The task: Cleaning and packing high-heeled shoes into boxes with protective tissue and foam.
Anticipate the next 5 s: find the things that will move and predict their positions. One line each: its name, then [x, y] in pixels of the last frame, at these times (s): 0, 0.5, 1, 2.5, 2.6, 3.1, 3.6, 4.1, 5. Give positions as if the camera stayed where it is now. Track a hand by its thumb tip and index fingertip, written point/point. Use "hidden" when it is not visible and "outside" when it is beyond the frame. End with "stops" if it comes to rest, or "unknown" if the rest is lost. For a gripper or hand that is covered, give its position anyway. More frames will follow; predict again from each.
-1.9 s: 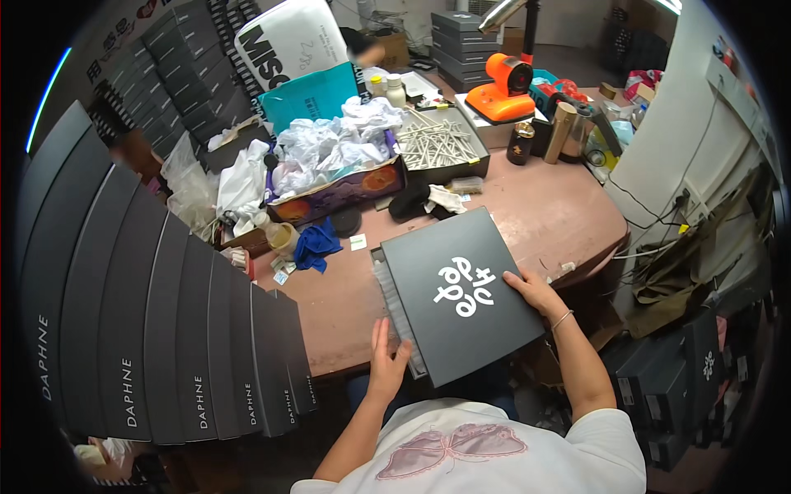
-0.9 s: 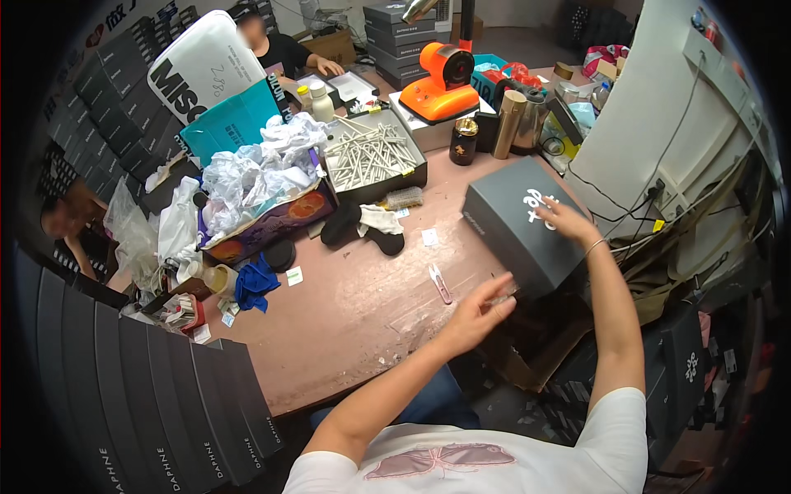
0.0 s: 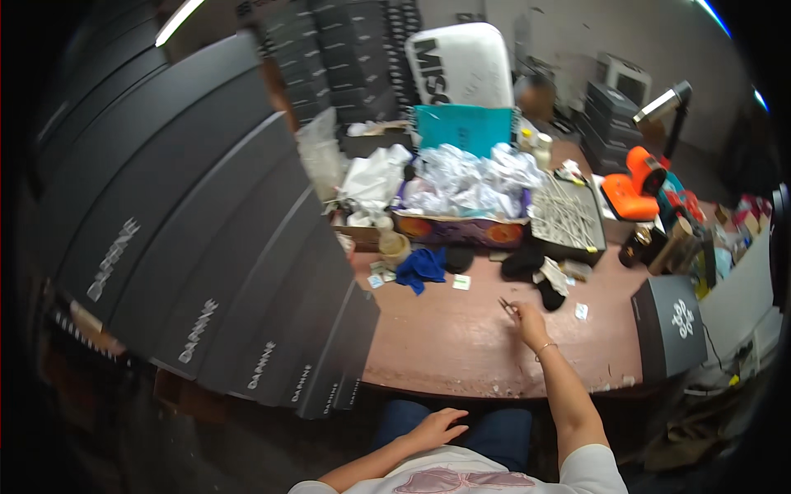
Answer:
dark gray shoe box with white logo: [142, 173] [142, 173] [199, 131] [510, 353] [510, 347] [474, 350] [481, 352] stops
pink thread snips: [508, 308] [498, 274] stops
white ribbed foam sheet: hidden hidden hidden hidden hidden [491, 352] [398, 342] [457, 308] [457, 308]
white fabric shoe bag: hidden hidden hidden hidden hidden hidden [484, 348] [480, 345] [460, 349]
left hand: [465, 428]/[466, 412] [458, 429]/[461, 409] [459, 414]/[461, 387] [435, 356]/[455, 354] [435, 361]/[438, 349] [424, 413]/[427, 393] [488, 408]/[491, 379] [449, 348]/[441, 328] [418, 327]/[441, 316]
right hand: [513, 317]/[515, 300] [158, 300]/[79, 270] [266, 167]/[213, 145] [573, 360]/[557, 363] [573, 352]/[557, 352] [510, 389]/[528, 358] [381, 422]/[375, 392] [492, 389]/[498, 380] [469, 371]/[479, 361]

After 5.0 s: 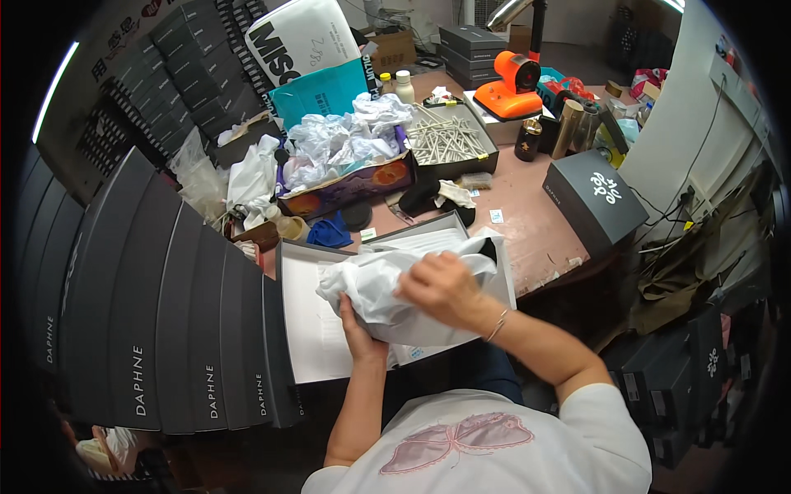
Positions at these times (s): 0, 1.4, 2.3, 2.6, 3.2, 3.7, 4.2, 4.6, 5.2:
white fabric shoe bag: [389, 294] [317, 277] stops
black high-heeled shoe: [414, 284] [367, 305] [381, 316] [399, 336] [377, 340] [386, 346] [376, 316] [391, 368] [390, 366]
crumpled paper ball: hidden hidden [363, 295] [384, 315] [413, 306] [409, 293] stops
white shoe toe insert: hidden hidden hidden hidden [364, 322] [377, 332] [401, 325] [422, 318] [422, 318]
left hand: [342, 290]/[361, 272] [348, 326]/[389, 300] [343, 303]/[389, 294] [360, 326]/[398, 315] [345, 333]/[386, 324] [347, 336]/[382, 325] [370, 345]/[390, 316] [398, 414]/[363, 329] [344, 335]/[368, 328]
right hand: [406, 310]/[410, 297] [438, 368]/[431, 337] [384, 291]/[375, 286] [398, 334]/[396, 328] [416, 307]/[418, 301] [392, 349]/[396, 345] [408, 295]/[392, 282] [442, 375]/[393, 321] [443, 423]/[415, 381]

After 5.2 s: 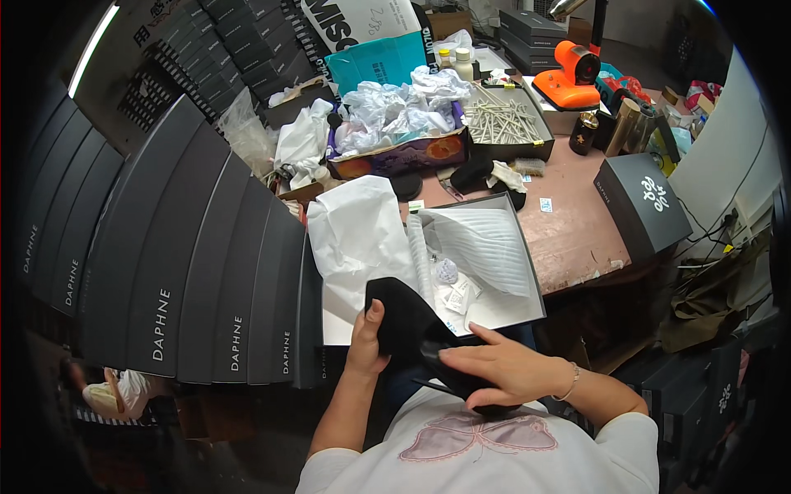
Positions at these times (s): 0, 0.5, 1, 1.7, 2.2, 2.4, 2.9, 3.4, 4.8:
black high-heeled shoe: [420, 340] [413, 353] [413, 340] [425, 332] [432, 334] [427, 332] [407, 338] [410, 331] [419, 320]
white shoe toe insert: [452, 300] [452, 300] [452, 300] [467, 298] [428, 335] [426, 327] [405, 325] [405, 309] [421, 311]
left hand: [377, 303]/[402, 300] [364, 319]/[388, 317] [370, 326]/[389, 307] [377, 313]/[433, 308] [394, 307]/[439, 304] [386, 312]/[427, 305] [369, 323]/[407, 317] [374, 312]/[420, 307] [412, 319]/[420, 304]
right hand: [464, 406]/[443, 358] [396, 368]/[420, 367] [405, 382]/[420, 362] [479, 319]/[481, 307] [467, 344]/[450, 329] [454, 338]/[441, 319] [417, 346]/[421, 341] [476, 300]/[475, 295] [424, 292]/[411, 259]

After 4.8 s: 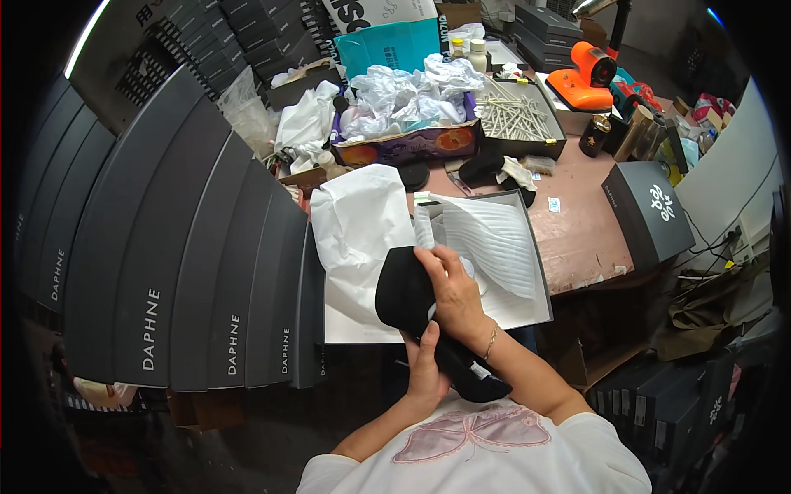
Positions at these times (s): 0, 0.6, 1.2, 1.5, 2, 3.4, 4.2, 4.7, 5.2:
black high-heeled shoe: [426, 321] [417, 318] [444, 314] [441, 294] [444, 269] [460, 245] [478, 314] [460, 334] [449, 322]
crumpled paper ball: [467, 267] [456, 287] [444, 298] [440, 270] hidden hidden hidden hidden hidden
white shoe toe insert: [431, 312] [411, 299] [443, 294] hidden hidden hidden hidden hidden hidden
black cleaning cloth: [481, 169] [481, 169] [481, 169] [481, 169] [483, 158] [487, 109] [487, 284] [530, 254] [424, 390]
left hand: [421, 320]/[427, 303] [380, 304]/[430, 303] [422, 305]/[460, 306] [402, 281]/[467, 286] [411, 264]/[452, 259] [430, 237]/[474, 245] [459, 282]/[512, 313] [441, 333]/[476, 342] [449, 324]/[458, 332]
right hand: [433, 291]/[422, 256] [461, 305]/[458, 285] [442, 301]/[448, 247] [456, 236]/[440, 193] [491, 174]/[483, 150] [483, 107]/[494, 96] [523, 288]/[501, 275] [551, 275]/[543, 227] [462, 380]/[447, 366]

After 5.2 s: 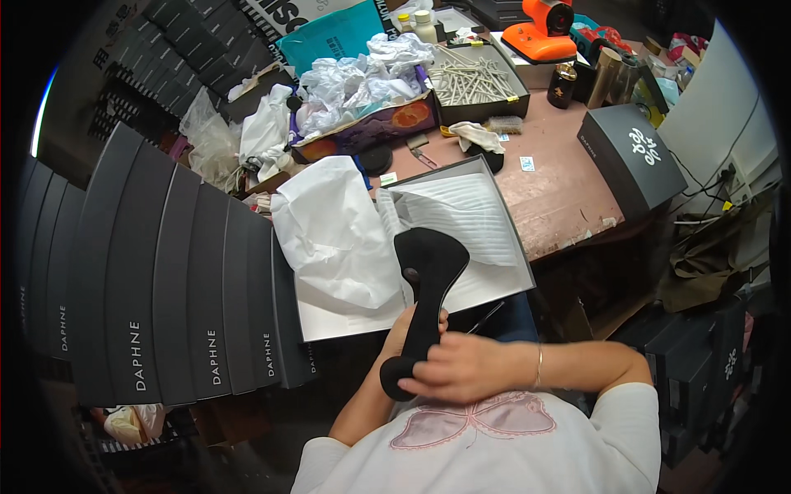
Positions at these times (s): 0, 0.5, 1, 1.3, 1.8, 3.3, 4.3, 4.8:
black high-heeled shoe: [426, 303] [436, 294] [395, 275] [385, 282] [383, 295] [395, 299] stops
black cleaning cloth: [399, 377] [506, 198] [426, 310] [416, 301] [457, 212] [473, 283] [491, 261] [471, 282]
left hand: [426, 304]/[438, 312] [434, 302]/[441, 313] [397, 269]/[413, 249] [383, 275]/[406, 252] [379, 285]/[406, 265] [397, 295]/[421, 271] [391, 284]/[419, 263] [393, 288]/[421, 267]
right hand: [437, 363]/[417, 351] [516, 211]/[508, 193] [436, 340]/[419, 318] [432, 326]/[416, 310] [472, 235]/[464, 208] [463, 320]/[459, 300] [496, 286]/[494, 245] [463, 314]/[456, 281]

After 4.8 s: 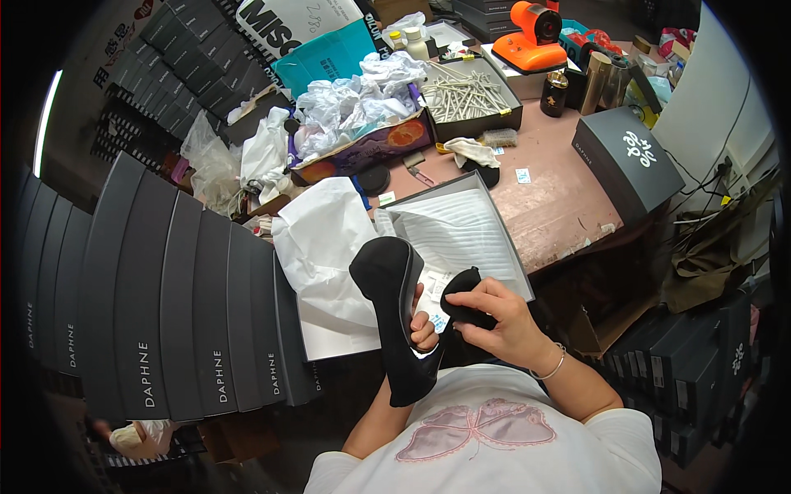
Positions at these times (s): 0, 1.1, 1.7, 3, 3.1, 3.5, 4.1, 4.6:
black high-heeled shoe: [395, 319] [396, 308] [381, 295] [450, 279] [459, 276] [480, 269] [459, 281] [347, 278]
crumpled paper ball: hidden hidden hidden [442, 252] [456, 251] [420, 253] [372, 256] [339, 257]
black cleaning cloth: [466, 299] [412, 345] [470, 345] [485, 273] [497, 274] [510, 266] [505, 280] [534, 214]
left hand: [393, 307]/[419, 285] [394, 304]/[415, 289] [378, 289]/[406, 267] [428, 286]/[452, 278] [434, 289]/[453, 274] [442, 331]/[398, 293] [439, 303]/[433, 271] [344, 308]/[369, 284]
right hand: [460, 330]/[451, 299] [430, 340]/[420, 333] [478, 342]/[463, 322] [511, 284]/[516, 248] [494, 292]/[500, 252] [499, 288]/[486, 276] [512, 293]/[505, 274] [480, 232]/[479, 186]

